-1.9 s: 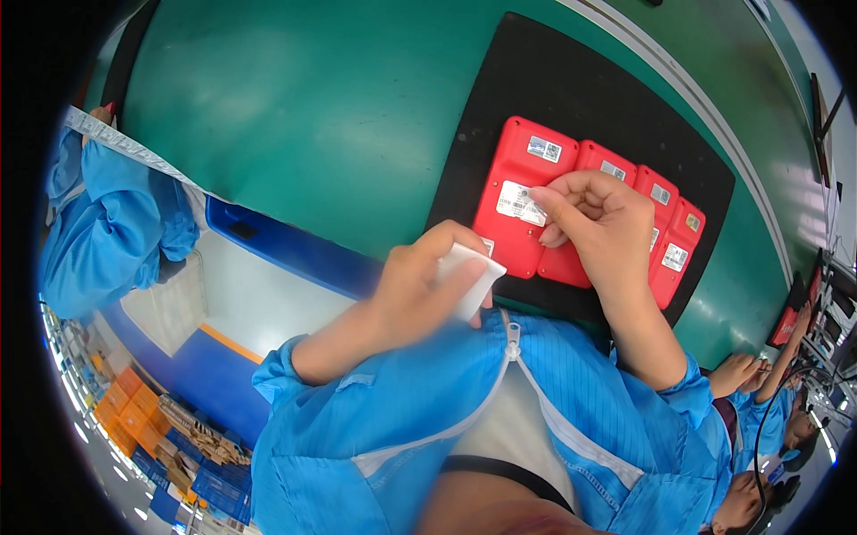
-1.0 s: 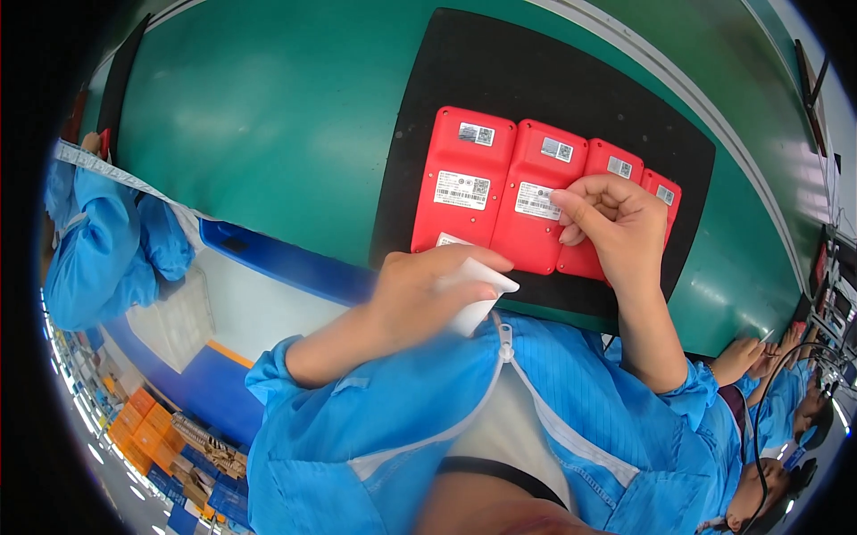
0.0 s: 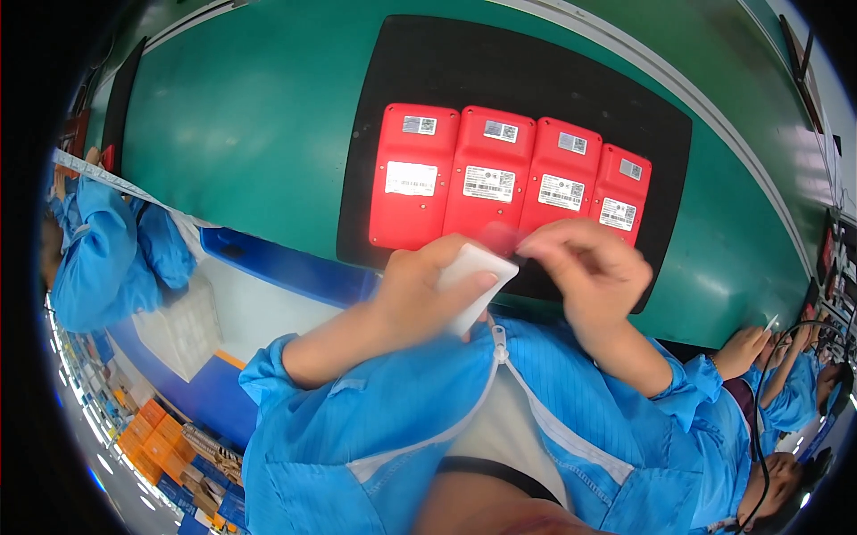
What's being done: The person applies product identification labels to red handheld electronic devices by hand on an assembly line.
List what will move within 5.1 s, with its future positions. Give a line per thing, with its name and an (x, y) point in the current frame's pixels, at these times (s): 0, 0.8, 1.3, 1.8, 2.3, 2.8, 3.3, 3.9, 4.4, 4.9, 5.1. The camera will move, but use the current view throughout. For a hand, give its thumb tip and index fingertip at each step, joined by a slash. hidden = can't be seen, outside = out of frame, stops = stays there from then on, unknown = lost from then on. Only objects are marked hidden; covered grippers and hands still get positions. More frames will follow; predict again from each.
black tray of four red devices: (512, 167) (512, 167) (512, 167) (512, 167) (512, 167) (528, 151) (769, 311) stops
black tray of four red devices: hidden hidden hidden hidden hidden outside outside outside (503, 188) (483, 181) (483, 181)
white backing strip of clear stickers: (475, 281) (480, 285) (512, 289) (516, 290) (492, 294) (426, 301) (448, 300) (327, 261) (341, 223) (276, 270) (259, 346)
strip of barcode labels: (445, 237) (485, 251) (498, 251) (510, 251) (487, 255) (414, 262) hidden hidden hidden hidden (202, 345)
left hand: (490, 283)/(492, 269) (487, 272)/(489, 266) (524, 288)/(524, 275) (528, 288)/(533, 273) (502, 288)/(506, 276) (430, 301)/(442, 290) (457, 304)/(467, 288) (330, 252)/(334, 237) (344, 191)/(355, 186) (271, 256)/(273, 224) (261, 357)/(253, 318)
right hand: (539, 241)/(540, 231) (569, 186)/(582, 194) (611, 251)/(615, 247) (626, 211)/(630, 211) (631, 207)/(648, 212) (369, 185)/(365, 165) (702, 82)/(697, 72) (622, 48)/(627, 33) (622, 257)/(670, 214) (569, 240)/(628, 155) (296, 365)/(243, 316)

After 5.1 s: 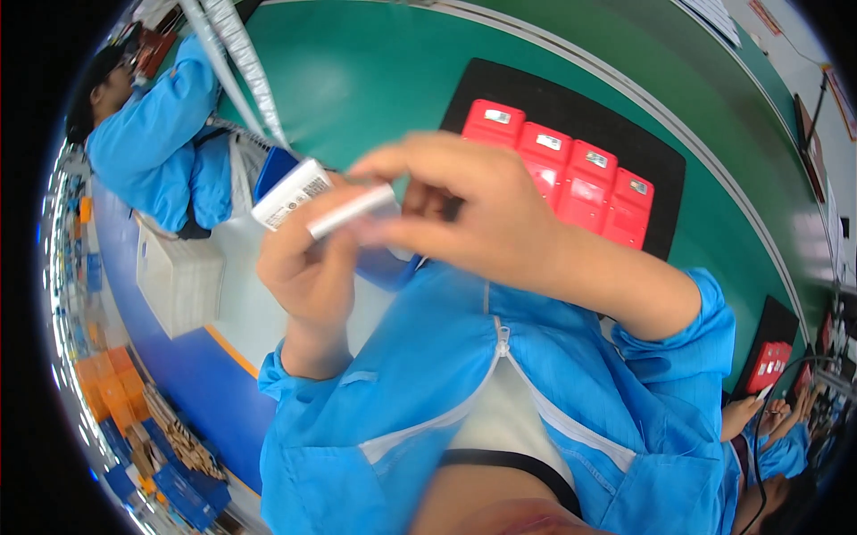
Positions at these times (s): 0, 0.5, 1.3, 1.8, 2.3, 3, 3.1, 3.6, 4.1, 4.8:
white backing strip of clear stickers: (354, 213) (240, 330) (408, 229) (415, 224) (416, 217) (394, 235) (392, 234) (390, 228) (377, 232) hidden
strip of barcode labels: (289, 195) (242, 245) (504, 234) (512, 256) (506, 242) (502, 269) (500, 269) (491, 252) (473, 239) (417, 222)
white barcode label: hidden hidden hidden hidden hidden (588, 178) (578, 197) (570, 198) (567, 192) (567, 192)
white barcode label: hidden hidden hidden hidden hidden hidden hidden hidden (479, 205) (517, 182)
left hand: (346, 226)/(352, 195) (245, 335)/(260, 309) (515, 232)/(521, 224) (521, 264)/(527, 244) (511, 232)/(512, 232) (511, 271)/(513, 258) (504, 276)/(510, 259) (492, 243)/(493, 247) (474, 253)/(476, 256) (413, 213)/(419, 212)
right hand: (383, 241)/(365, 170) (287, 251)/(311, 236) (539, 239)/(542, 232) (631, 226)/(634, 228) (623, 230)/(629, 234) (606, 188)/(606, 186) (591, 193)/(592, 196) (578, 195)/(586, 202) (509, 215)/(513, 204) (528, 179)/(533, 182)

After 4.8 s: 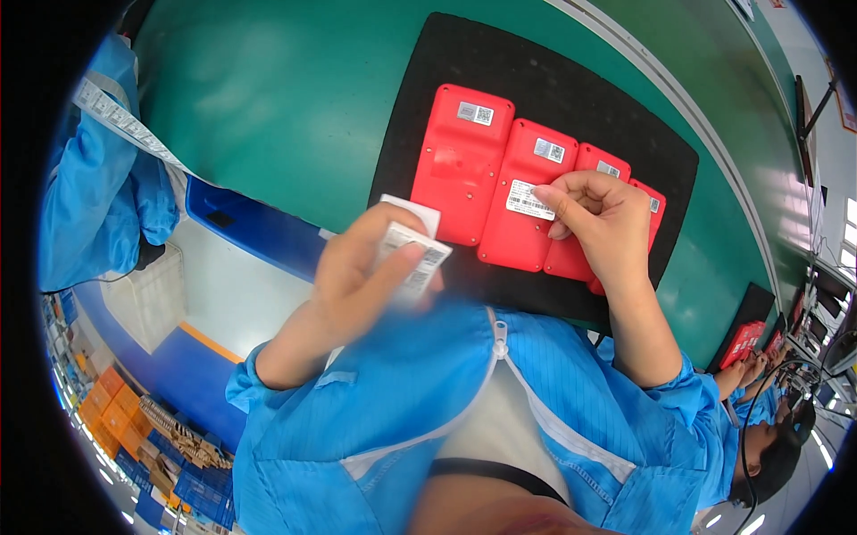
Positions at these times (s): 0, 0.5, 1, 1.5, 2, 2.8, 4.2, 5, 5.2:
white backing strip of clear stickers: hidden hidden (421, 224) (416, 232) (393, 265) (393, 289) (372, 268) (462, 284) (462, 279)
strip of barcode labels: (412, 261) (431, 259) (440, 259) (436, 265) (404, 335) (355, 230) (348, 200) (418, 249) (431, 249)
white barcode label: hidden (435, 234) (471, 172) stops
left hand: (406, 251)/(413, 245) (439, 244)/(446, 235) (435, 264)/(433, 257) (430, 267)/(432, 257) (385, 328)/(387, 333) (392, 263)/(394, 248) (380, 226)/(390, 227) (470, 278)/(480, 251) (474, 265)/(472, 249)
right hand: (541, 191)/(545, 191) (457, 250)/(464, 230) (479, 159)/(490, 164) (476, 164)/(485, 167) (408, 270)/(412, 254) (415, 258)/(413, 243) (484, 161)/(501, 151) (568, 199)/(570, 197) (567, 203)/(568, 201)

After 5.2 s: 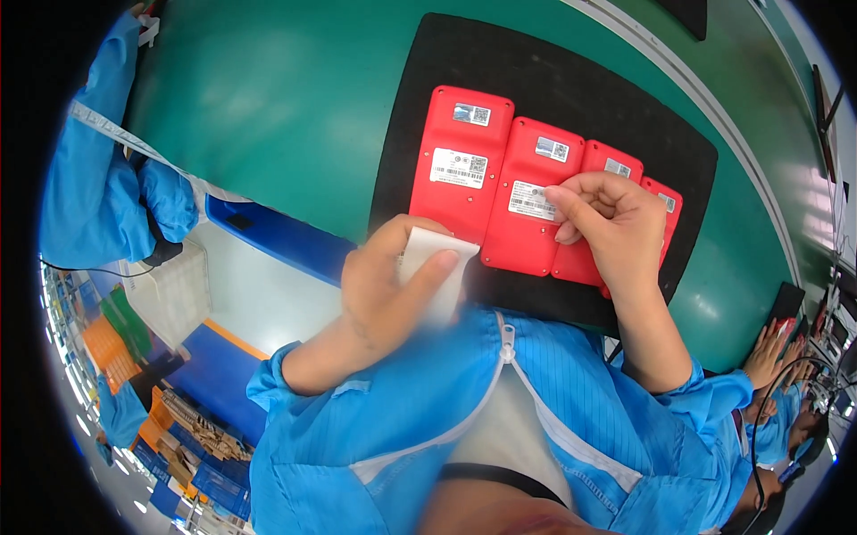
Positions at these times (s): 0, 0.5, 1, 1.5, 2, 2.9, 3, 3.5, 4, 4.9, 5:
black tray of four red devices: (540, 174) (540, 174) (540, 174) (540, 174) (540, 174) (540, 174) (540, 174) (560, 171) (761, 342) stops
black tray of three red devices: hidden hidden hidden hidden hidden hidden hidden (759, 53) (759, 53) (588, 140) (572, 185)
white backing strip of clear stickers: (438, 272) (475, 288) (532, 307) (533, 285) (543, 294) (543, 297) (531, 298) (477, 355) (476, 319) (373, 227) (406, 225)
strip of barcode labels: (405, 242) (437, 243) (518, 263) hidden hidden hidden hidden hidden hidden hidden hidden
left hand: (448, 257)/(450, 241) (483, 270)/(483, 279) (546, 308)/(550, 287) (550, 273)/(548, 265) (555, 274)/(553, 278) (552, 297)/(549, 278) (539, 302)/(537, 283) (476, 361)/(497, 346) (478, 323)/(488, 311) (376, 210)/(385, 199) (412, 203)/(421, 196)
right hand: (554, 192)/(557, 190) (551, 196)/(570, 194) (643, 214)/(639, 210) (617, 212)/(618, 213) (580, 284)/(585, 268) (654, 235)/(655, 239) (654, 238)/(664, 246) (391, 205)/(388, 181) (757, 177)/(760, 175) (664, 254)/(681, 202) (636, 287)/(658, 234)

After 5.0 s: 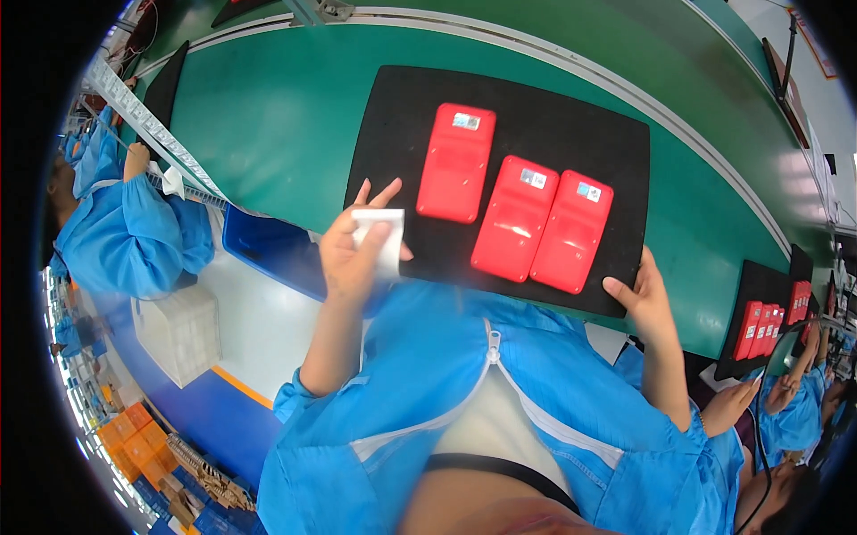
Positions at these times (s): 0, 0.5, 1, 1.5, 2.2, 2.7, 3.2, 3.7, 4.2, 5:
black tray of three red devices: (506, 187) (484, 187) stops
white backing strip of clear stickers: (380, 241) (422, 258) (278, 311) (195, 438) hidden hidden hidden hidden hidden hidden
strip of barcode labels: hidden hidden (227, 311) (106, 377) (393, 296) (453, 272) (459, 277) (433, 271) (428, 276) (408, 266)
white barcode label: hidden hidden hidden hidden hidden (468, 258) (579, 222) (558, 220) hidden hidden
white barcode label: hidden hidden hidden hidden hidden hidden hidden hidden (495, 183) (496, 202)
left hand: (384, 223)/(391, 216) (432, 244)/(438, 236) (266, 319)/(229, 275) (157, 469)/(145, 445) (406, 285)/(420, 283) (470, 282)/(473, 277) (463, 276)/(473, 263) (438, 257)/(443, 263) (437, 277)/(441, 273) (413, 254)/(418, 257)
right hand: (602, 282)/(619, 232) (525, 274)/(571, 207) (314, 314)/(303, 287) (104, 368)/(101, 353) (471, 167)/(474, 136) (494, 259)/(494, 250) (588, 218)/(590, 218) (579, 217)/(593, 214) (522, 187)/(523, 184) (510, 194)/(532, 197)

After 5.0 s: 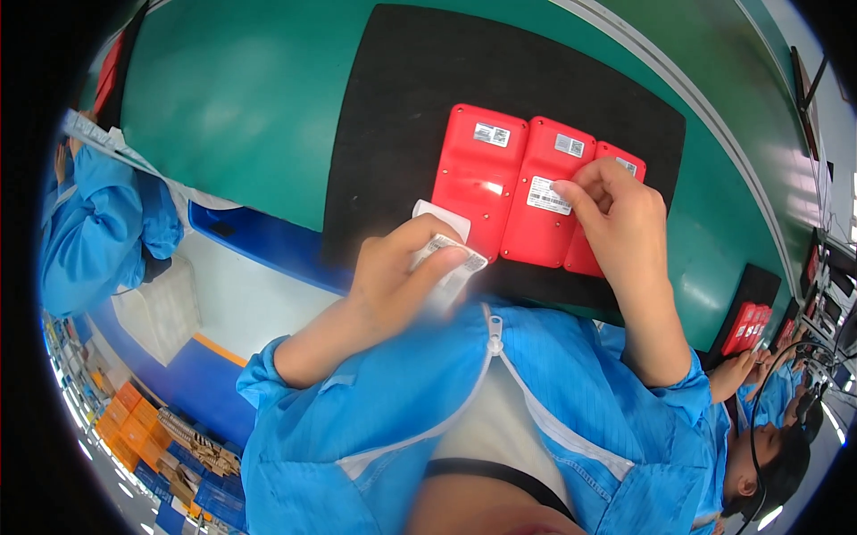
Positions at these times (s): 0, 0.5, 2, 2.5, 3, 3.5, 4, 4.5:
white backing strip of clear stickers: hidden hidden (409, 274) (410, 281) (438, 291) (441, 279) (470, 283) (490, 290)
strip of barcode labels: (449, 267) (441, 268) (252, 286) (377, 238) (422, 244) (453, 245) (473, 247) (493, 250)
white barcode label: hidden (502, 177) (491, 192) stops
left hand: (457, 255)/(459, 254) (452, 279)/(456, 267) (247, 295)/(231, 232) (407, 256)/(410, 258) (449, 289)/(449, 270) (450, 270)/(454, 255) (483, 273)/(488, 260) (501, 285)/(504, 267)
right hand: (563, 186)/(585, 192) (521, 189)/(524, 181) (425, 281)/(434, 278) (440, 262)/(443, 247) (514, 183)/(520, 185) (514, 187)/(525, 189) (510, 264)/(519, 245) (578, 199)/(579, 199)

